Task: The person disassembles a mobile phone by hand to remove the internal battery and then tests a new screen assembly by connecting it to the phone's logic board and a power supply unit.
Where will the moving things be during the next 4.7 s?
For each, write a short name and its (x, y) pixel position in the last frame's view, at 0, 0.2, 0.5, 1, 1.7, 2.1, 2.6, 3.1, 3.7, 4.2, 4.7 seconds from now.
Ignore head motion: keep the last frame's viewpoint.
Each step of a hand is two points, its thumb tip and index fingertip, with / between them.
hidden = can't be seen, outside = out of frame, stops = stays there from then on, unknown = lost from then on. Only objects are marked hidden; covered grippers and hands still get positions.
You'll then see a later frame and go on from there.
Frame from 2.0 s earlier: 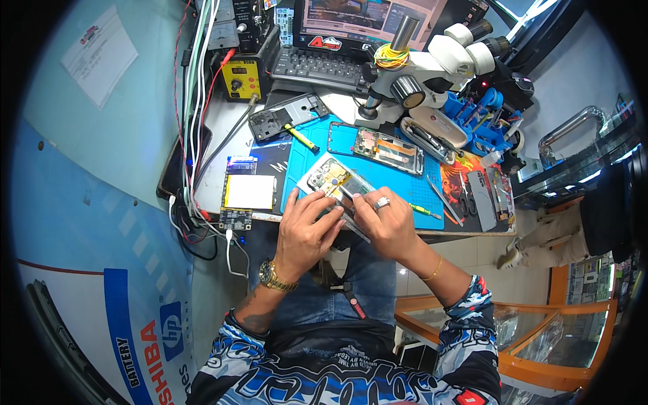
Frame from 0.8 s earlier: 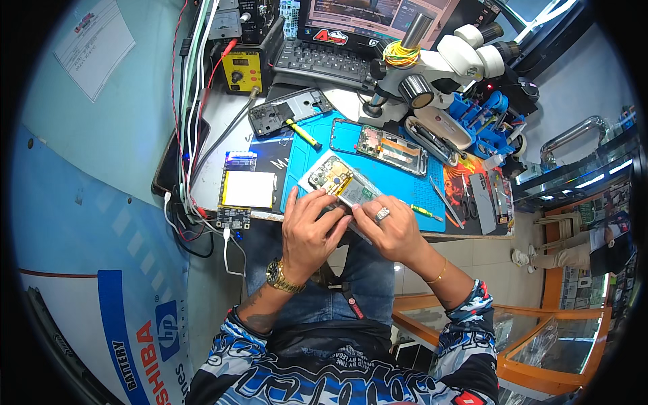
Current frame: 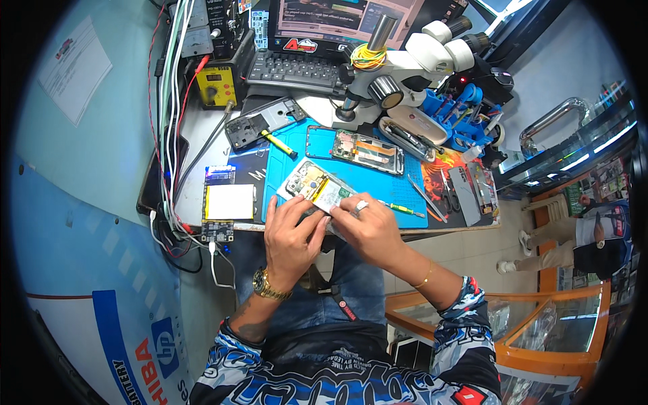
opened phone with black screen and exposed logic board: (324, 192) (325, 191) (326, 192) (325, 192) (328, 195) (336, 195) (318, 220) (327, 237) (340, 251) (345, 258) (347, 264)
silver phone battery with yellow edges: (333, 196) (334, 196) (337, 199) (335, 198) (334, 202) (342, 205) (323, 239) (330, 257) (347, 270) (349, 277) (349, 283)
left hand: (324, 221)/(321, 215) (324, 220)/(321, 214) (324, 220)/(320, 213) (324, 223)/(318, 214) (331, 218)/(320, 208) (326, 219)/(311, 201) (310, 238)/(314, 222) (331, 246)/(325, 233) (341, 265)/(337, 259) (342, 276)/(345, 264) (344, 279)/(346, 268)
right hand: (340, 222)/(337, 209) (338, 222)/(341, 204) (337, 223)/(353, 198) (338, 221)/(351, 203) (344, 208)/(349, 183) (342, 203)/(343, 190) (335, 239)/(330, 221) (349, 225)/(353, 224) (375, 245)/(376, 237) (372, 253)/(369, 240) (369, 258)/(371, 246)

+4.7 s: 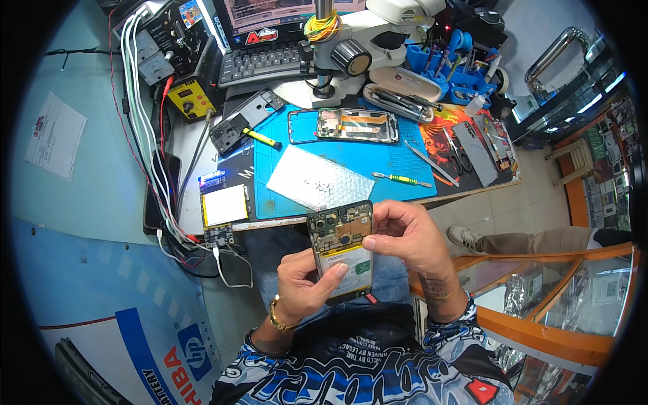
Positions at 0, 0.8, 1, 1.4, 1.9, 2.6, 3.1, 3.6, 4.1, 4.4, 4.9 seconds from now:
opened phone with black screen and exposed logic board: (343, 250) (344, 244) (342, 245) (347, 245) (347, 253) (345, 248) (327, 224) (341, 212) (356, 231) (382, 246) (370, 258)
silver phone battery with yellow edges: (348, 270) (348, 263) (346, 265) (350, 265) (351, 270) (350, 267) (342, 234) hidden hidden hidden hidden
left hand: (344, 267)/(346, 254) (342, 257)/(347, 246) (341, 257)/(346, 247) (344, 257)/(349, 246) (340, 245)/(343, 237) (336, 241)/(338, 235) (322, 232)/(316, 223) (352, 248)/(324, 216) (347, 244)/(345, 234) (346, 266)/(347, 247) (267, 263)/(268, 261)
right hand: (365, 241)/(367, 228) (359, 232)/(358, 232) (358, 234)/(356, 232) (357, 236)/(346, 225) (354, 242)/(344, 231) (353, 245)/(349, 223) (345, 264)/(340, 228) (357, 243)/(355, 216) (356, 269)/(350, 246) (369, 283)/(366, 271) (347, 294)/(344, 278)

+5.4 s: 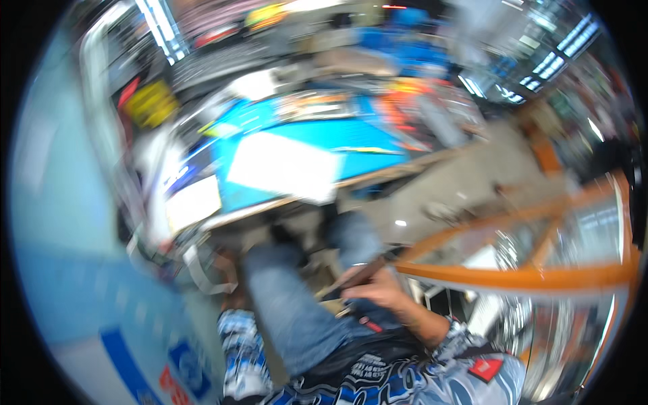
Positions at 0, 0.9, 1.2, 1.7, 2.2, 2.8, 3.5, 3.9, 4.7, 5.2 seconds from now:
opened phone with black screen and exposed logic board: (362, 273) (367, 248) (363, 247) (355, 244) (362, 246) (356, 242) (358, 243) (360, 247) (349, 247) (348, 248)
white charging cable: (206, 289) (230, 363) (273, 375) (270, 343) (276, 333) (271, 306) (267, 295) stops
black charging cable: hidden hidden hidden hidden hidden hidden (185, 261) (177, 255) (216, 295) (220, 298)
left hand: (239, 258)/(238, 256) (256, 318)/(257, 311) (287, 293)/(289, 289) (314, 276)/(314, 269) (342, 270)/(341, 262) (337, 273)/(334, 265) (209, 265)/(207, 260) (216, 242)/(211, 240) (271, 345)/(271, 351) (242, 333)/(247, 333)
right hand: (344, 294)/(339, 283) (359, 259)/(354, 251) (355, 255)/(352, 247) (352, 252)/(348, 251) (364, 246)/(358, 248) (357, 250)/(353, 249) (355, 252)/(352, 253) (356, 257)/(349, 252) (344, 261)/(334, 254) (346, 258)/(336, 251)

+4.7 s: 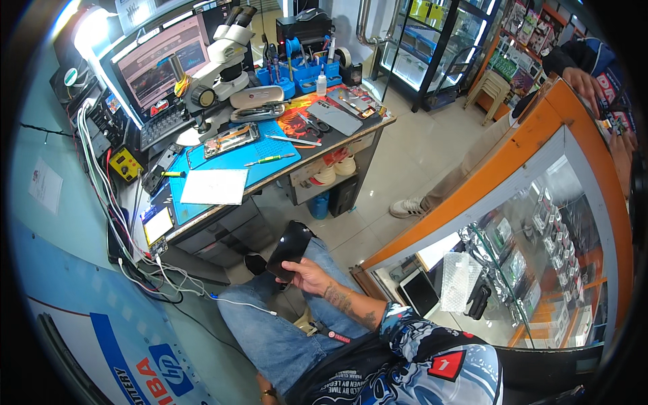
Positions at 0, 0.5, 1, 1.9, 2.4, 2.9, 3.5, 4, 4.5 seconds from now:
opened phone with black screen and exposed logic board: (290, 250) (287, 250) (297, 244) (298, 243) (296, 243) (295, 243) (297, 243) (286, 229) (277, 241)
black charging cable: (208, 330) (204, 324) (237, 297) (238, 298) (240, 301) (237, 300) (239, 297) (219, 285) (220, 286)
left hand: (268, 371)/(270, 378) (229, 354)/(235, 355) (273, 277)/(269, 275) (280, 271)/(278, 266) (281, 274)/(277, 269) (281, 274)/(278, 270) (289, 272)/(274, 264) (251, 270)/(249, 265) (261, 268)/(252, 260)
right hand: (287, 263)/(279, 259) (286, 259)/(279, 255) (297, 250)/(293, 252) (297, 251)/(292, 249) (293, 252)/(288, 246) (292, 254)/(288, 247) (292, 255)/(288, 247) (282, 244)/(280, 235) (276, 260)/(273, 254)

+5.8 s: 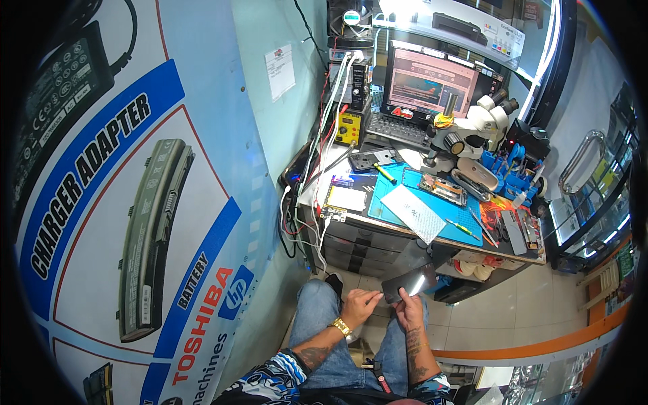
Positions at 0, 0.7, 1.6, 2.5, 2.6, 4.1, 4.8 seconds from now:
opened phone with black screen and exposed logic board: (409, 282) (405, 283) (401, 284) (369, 303) (368, 303) (363, 324) (365, 324)
black charging cable: (328, 283) (327, 282) (325, 281) (350, 326) (350, 327) (332, 287) (332, 289)
left hand: (381, 297)/(378, 293) (381, 298)/(377, 298) (380, 302)/(378, 302) (365, 288)/(371, 283) (364, 288)/(370, 284) (349, 302)/(359, 307) (357, 305)/(368, 308)
right hand: (403, 290)/(400, 285) (398, 292)/(395, 288) (394, 295)/(391, 291) (368, 321)/(374, 319) (368, 322)/(374, 319) (374, 320)/(369, 320) (376, 321)/(373, 322)

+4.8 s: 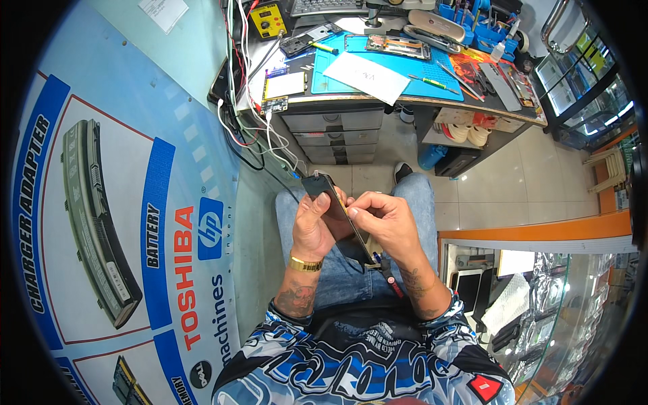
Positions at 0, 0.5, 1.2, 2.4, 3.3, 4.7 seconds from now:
opened phone with black screen and exposed logic board: (337, 218) (339, 219) (342, 216) (340, 219) (344, 219) (382, 176)
black charging cable: (285, 186) (285, 191) (279, 190) (287, 192) (286, 197) (299, 205)
left hand: (318, 197)/(334, 197) (326, 198)/(338, 195) (333, 196)/(341, 192) (329, 195)/(342, 197) (335, 198)/(345, 194) (365, 183)/(384, 178)
right hand: (349, 210)/(347, 213) (353, 213)/(353, 217) (359, 212)/(358, 216) (356, 214)/(356, 219) (363, 213)/(361, 217) (389, 194)/(384, 183)

